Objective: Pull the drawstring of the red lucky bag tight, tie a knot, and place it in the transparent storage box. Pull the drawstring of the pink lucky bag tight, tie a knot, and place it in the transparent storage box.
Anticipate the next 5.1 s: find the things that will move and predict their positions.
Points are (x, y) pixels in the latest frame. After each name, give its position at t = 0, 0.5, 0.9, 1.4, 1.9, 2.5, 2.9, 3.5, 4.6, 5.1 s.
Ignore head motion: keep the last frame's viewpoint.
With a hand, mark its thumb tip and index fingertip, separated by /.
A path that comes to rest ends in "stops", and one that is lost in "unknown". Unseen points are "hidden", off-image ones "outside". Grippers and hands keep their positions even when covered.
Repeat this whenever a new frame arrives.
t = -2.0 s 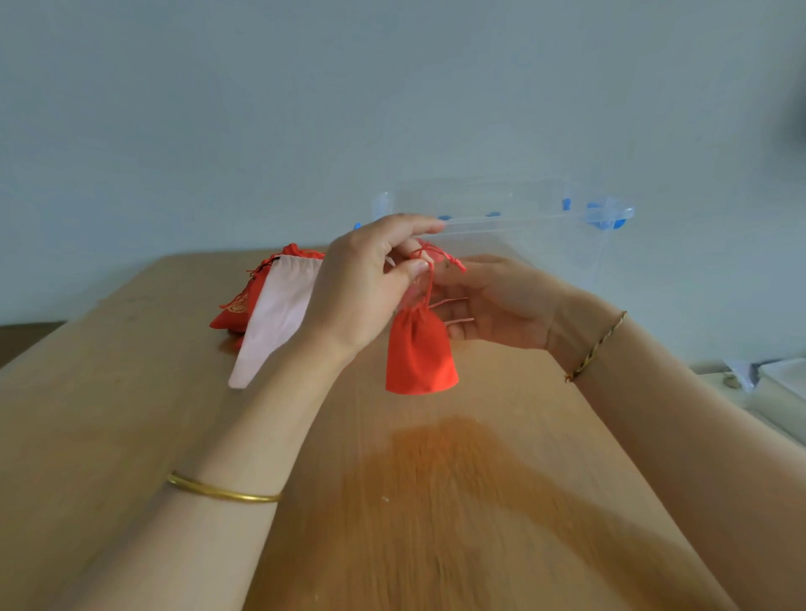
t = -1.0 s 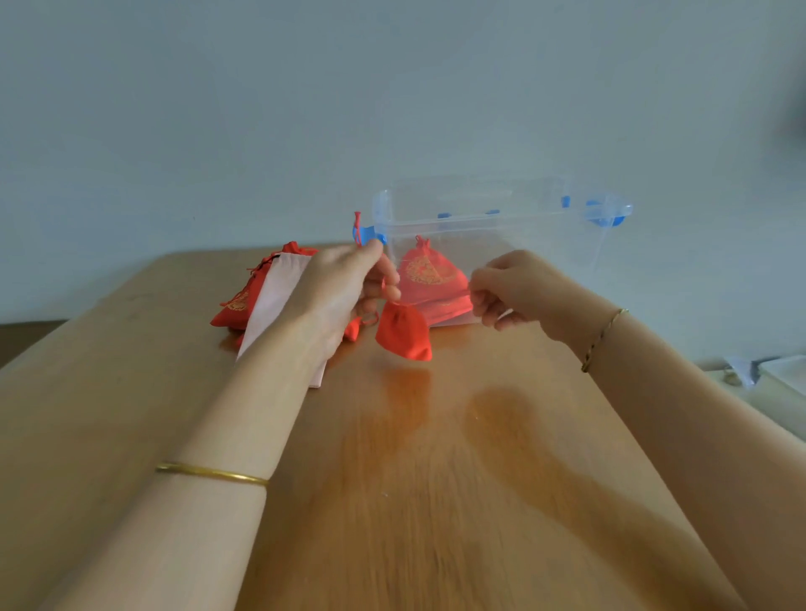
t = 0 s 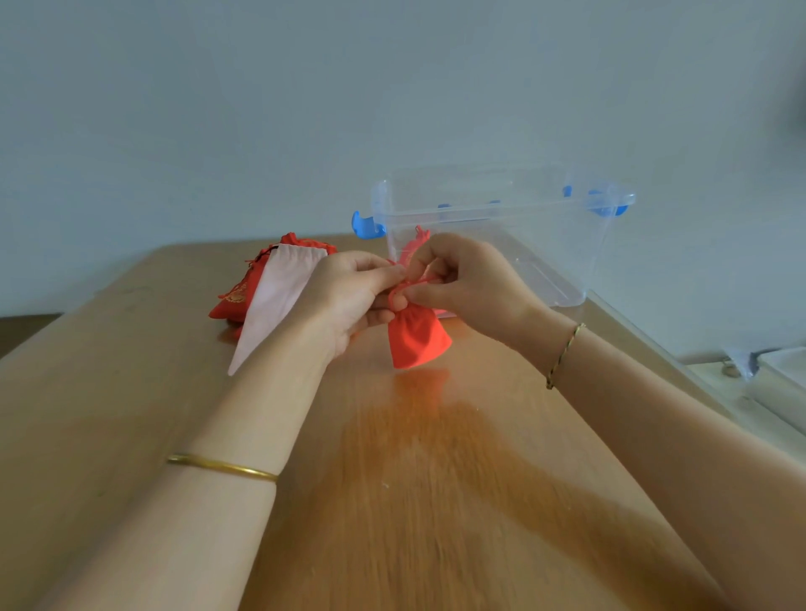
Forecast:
small plain red drawstring bag: (417, 335) (421, 329) (419, 322) (422, 312) (393, 306) (430, 186) (420, 257) hidden hidden hidden
pink drawstring bag: (273, 299) (273, 299) (273, 299) (273, 299) (273, 299) (305, 325) (309, 328) (363, 332) (438, 348) (421, 337)
left hand: (404, 269)/(406, 274) (398, 261)/(394, 250) (426, 281)/(419, 275) (374, 260)/(376, 274) (369, 247)/(378, 264) (316, 245)/(320, 252) (310, 251)/(300, 251) (371, 225)/(382, 223) (358, 257)/(364, 261) (319, 246)/(318, 268)
right hand: (398, 299)/(411, 279) (423, 283)/(432, 295) (418, 279)/(434, 286) (444, 276)/(456, 281) (385, 301)/(402, 287) (436, 173)/(435, 169) (451, 156)/(433, 155) (398, 256)/(390, 239) (491, 245)/(489, 257) (500, 242)/(503, 261)

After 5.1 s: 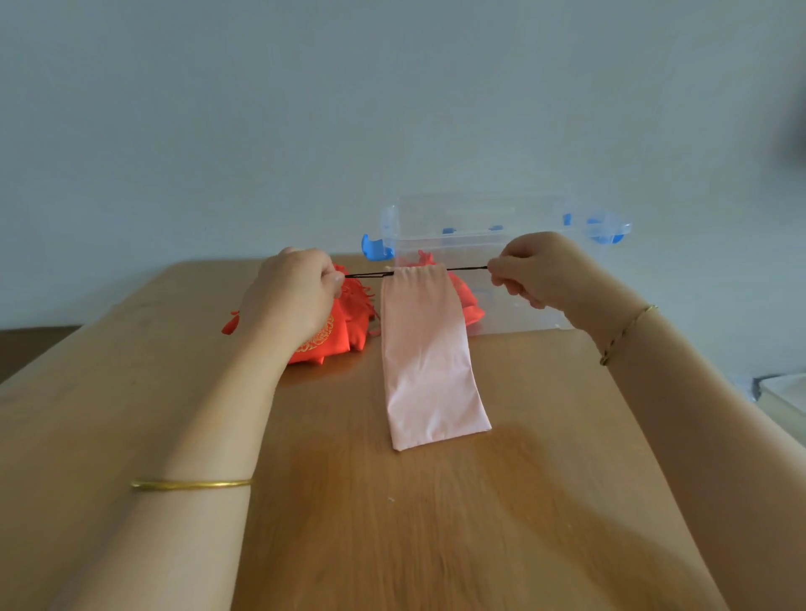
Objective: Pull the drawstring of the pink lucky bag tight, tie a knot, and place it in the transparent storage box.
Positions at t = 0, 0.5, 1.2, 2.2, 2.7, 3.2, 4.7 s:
pink drawstring bag: (428, 357) (410, 349) (399, 373) (424, 375) (441, 403) (445, 403) (443, 396)
left hand: (331, 267)/(331, 288) (361, 209)/(368, 222) (431, 297)/(428, 318) (412, 287)/(413, 271) (405, 287)/(424, 280) (420, 270)/(426, 261) (401, 249)/(408, 258)
right hand: (503, 267)/(506, 285) (513, 271)/(527, 281) (456, 243)/(444, 277) (433, 289)/(417, 290) (423, 298)/(418, 302) (417, 294)/(408, 294) (468, 266)/(468, 277)

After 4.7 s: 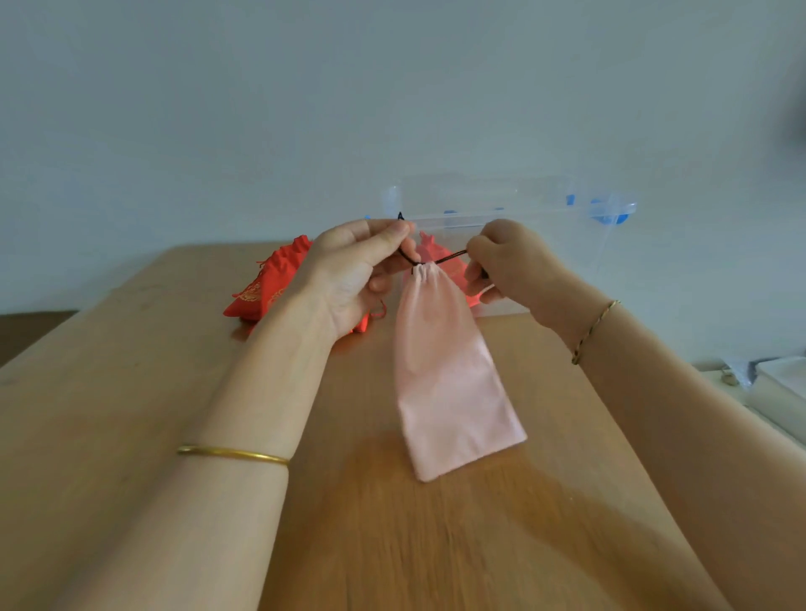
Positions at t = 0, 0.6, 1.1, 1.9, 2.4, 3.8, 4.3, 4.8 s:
pink drawstring bag: (447, 374) (475, 412) (490, 399) (463, 384) (421, 383) (403, 357) (431, 283) (434, 202)
left hand: (404, 228)/(412, 237) (441, 287)/(434, 305) (427, 275)/(433, 288) (410, 260)/(412, 269) (390, 251)/(385, 242) (386, 248)/(392, 264) (361, 197)/(365, 202) (311, 249)/(301, 242)
right hand: (471, 246)/(471, 257) (437, 243)/(440, 257) (443, 277)/(435, 283) (409, 284)/(409, 274) (415, 278)/(427, 293) (441, 268)/(440, 285) (436, 248)/(434, 245) (457, 218)/(454, 219)

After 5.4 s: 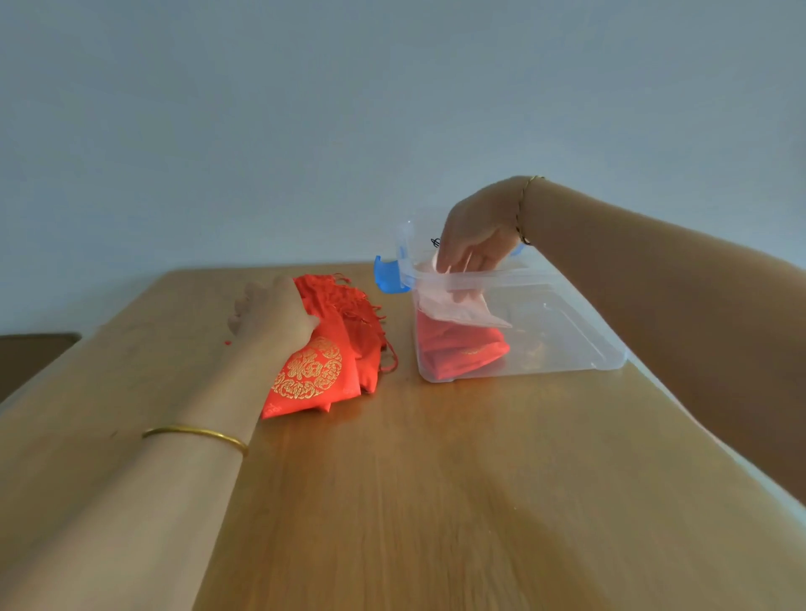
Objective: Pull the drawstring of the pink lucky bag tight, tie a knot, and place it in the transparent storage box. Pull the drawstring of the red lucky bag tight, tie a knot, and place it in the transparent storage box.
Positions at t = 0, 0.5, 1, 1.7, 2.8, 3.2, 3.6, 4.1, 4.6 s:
pink drawstring bag: (453, 300) (474, 334) stops
red drawstring bag with gold emblem: (310, 369) (317, 379) outside (534, 560) outside hidden hidden hidden hidden
left hand: (314, 315)/(284, 296) (306, 301)/(304, 292) (417, 324)/(418, 290) (407, 344)/(421, 341) (337, 247)/(347, 285) (474, 314)/(483, 309) (472, 302)/(477, 315) (451, 317)/(465, 304) (448, 300)/(481, 256)
right hand: (453, 273)/(448, 285) (445, 214)/(422, 221) (453, 328)/(454, 333) (523, 336)/(517, 349) (592, 276)/(581, 310) (507, 262)/(499, 304) (486, 269)/(477, 327) (492, 290)/(485, 337) (449, 326)/(437, 337)

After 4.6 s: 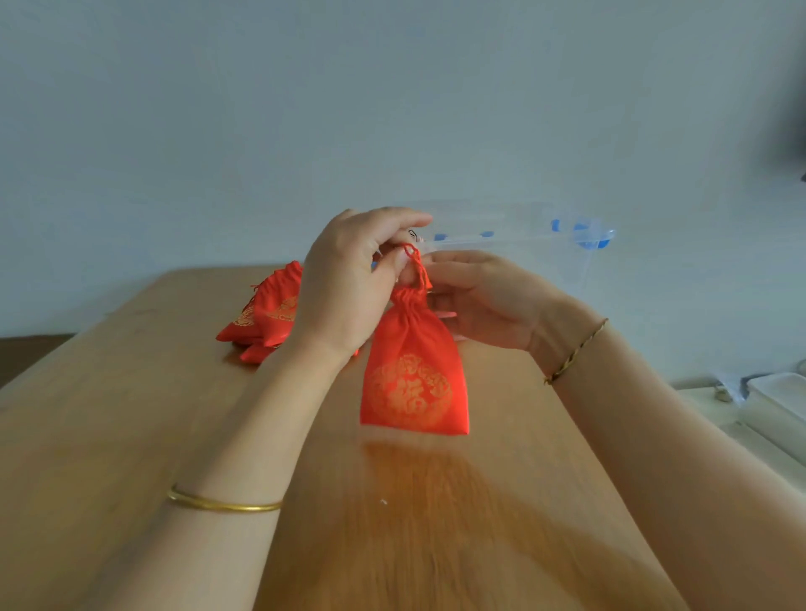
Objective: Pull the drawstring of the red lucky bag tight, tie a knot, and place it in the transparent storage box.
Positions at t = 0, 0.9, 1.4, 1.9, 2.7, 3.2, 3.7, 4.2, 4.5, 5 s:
red drawstring bag with gold emblem: (414, 374) (406, 349) (429, 352) (406, 356) (413, 346) (392, 346) (429, 315) (415, 226) (427, 268) (425, 273)
red drawstring bag with gold emblem: hidden hidden hidden hidden hidden hidden (323, 307) (323, 307) (314, 300) (318, 283)
left hand: (404, 246)/(428, 211) (406, 263)/(408, 281) (412, 270)/(416, 282) (393, 270)/(394, 269) (411, 281)/(419, 271) (370, 260)/(368, 267) (339, 253)/(343, 253) (323, 323)/(312, 301) (316, 316)/(311, 301) (320, 292)/(321, 284)
right hand: (408, 270)/(397, 277) (457, 251)/(458, 266) (426, 268)/(424, 268) (401, 291)/(400, 290) (412, 281)/(430, 285) (414, 275)/(418, 282) (424, 276)/(426, 264) (433, 219)/(432, 213) (429, 221)/(433, 227) (417, 163)/(410, 189)

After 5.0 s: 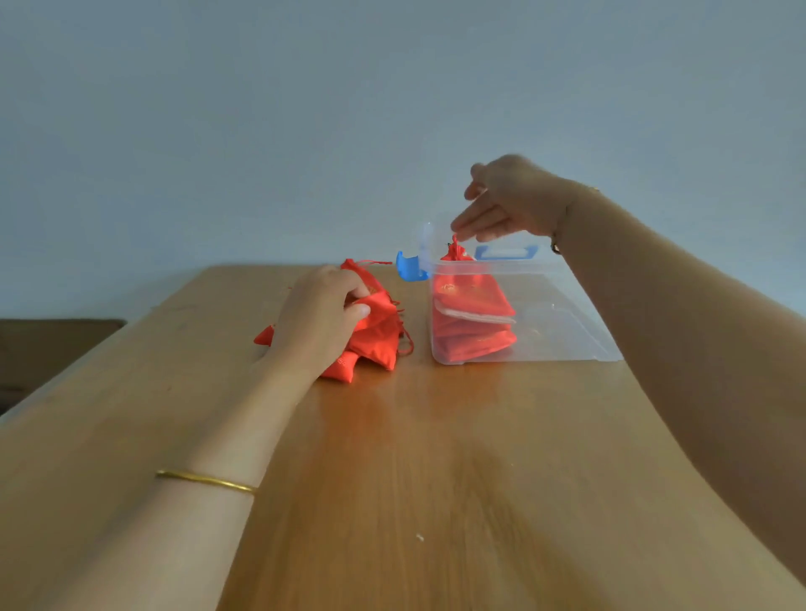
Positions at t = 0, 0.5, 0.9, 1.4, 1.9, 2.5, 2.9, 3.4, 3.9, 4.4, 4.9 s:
red drawstring bag with gold emblem: (368, 305) (449, 451) (439, 456) (456, 450) (471, 428) (473, 427) (472, 403) (465, 418) (473, 425) (456, 425) (462, 458)
left hand: (362, 305)/(364, 298) (416, 357)/(413, 353) (412, 385)/(404, 395) (436, 332)/(441, 340) (412, 361)/(413, 362) (380, 321)/(373, 332) (333, 281)/(331, 321) (453, 259)/(469, 283) (478, 278)/(483, 286) (456, 274)/(461, 274) (468, 282)/(487, 260)
right hand: (472, 177)/(462, 204) (457, 376)/(468, 387) (458, 418)/(440, 377) (476, 355)/(480, 365) (499, 318)/(499, 338) (523, 325)/(537, 346) (582, 327)/(594, 351) (505, 246)/(513, 287) (490, 242)/(475, 286) (477, 326)/(503, 358) (459, 310)/(431, 305)

